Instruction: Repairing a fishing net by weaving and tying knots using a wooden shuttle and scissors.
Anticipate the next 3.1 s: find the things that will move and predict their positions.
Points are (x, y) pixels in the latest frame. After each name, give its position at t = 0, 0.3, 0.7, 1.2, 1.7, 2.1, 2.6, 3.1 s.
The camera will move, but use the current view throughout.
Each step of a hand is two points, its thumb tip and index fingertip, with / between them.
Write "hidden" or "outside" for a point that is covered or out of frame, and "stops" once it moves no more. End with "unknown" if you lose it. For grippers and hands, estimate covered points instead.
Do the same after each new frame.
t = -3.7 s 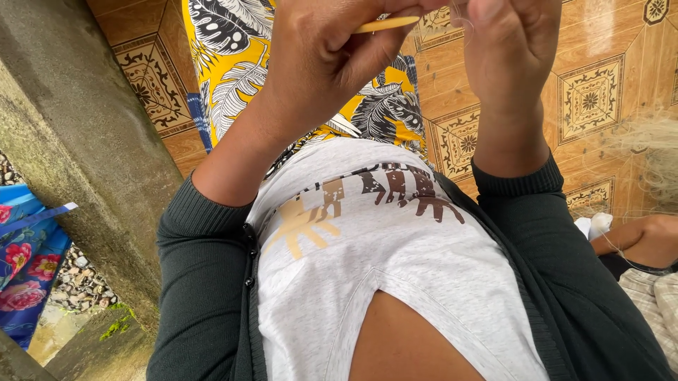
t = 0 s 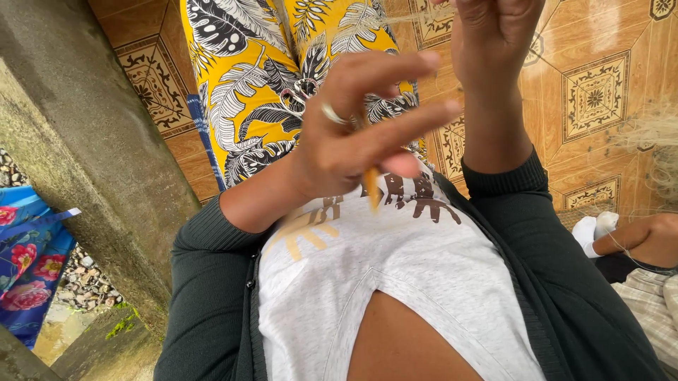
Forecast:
wooden netting shuttle: (367, 159) (261, 40) (378, 32) (384, 22) (395, 29) (429, 32) (528, 138) (441, 192)
translucent nylon fishing net: hidden (667, 138) outside outside outside outside (670, 157) (662, 161)
left hand: (407, 173)/(444, 106) (272, 78)/(290, 26) outside outside (436, 8)/(441, 3) (471, 21)/outside (556, 202)/(576, 199) (445, 182)/(476, 171)

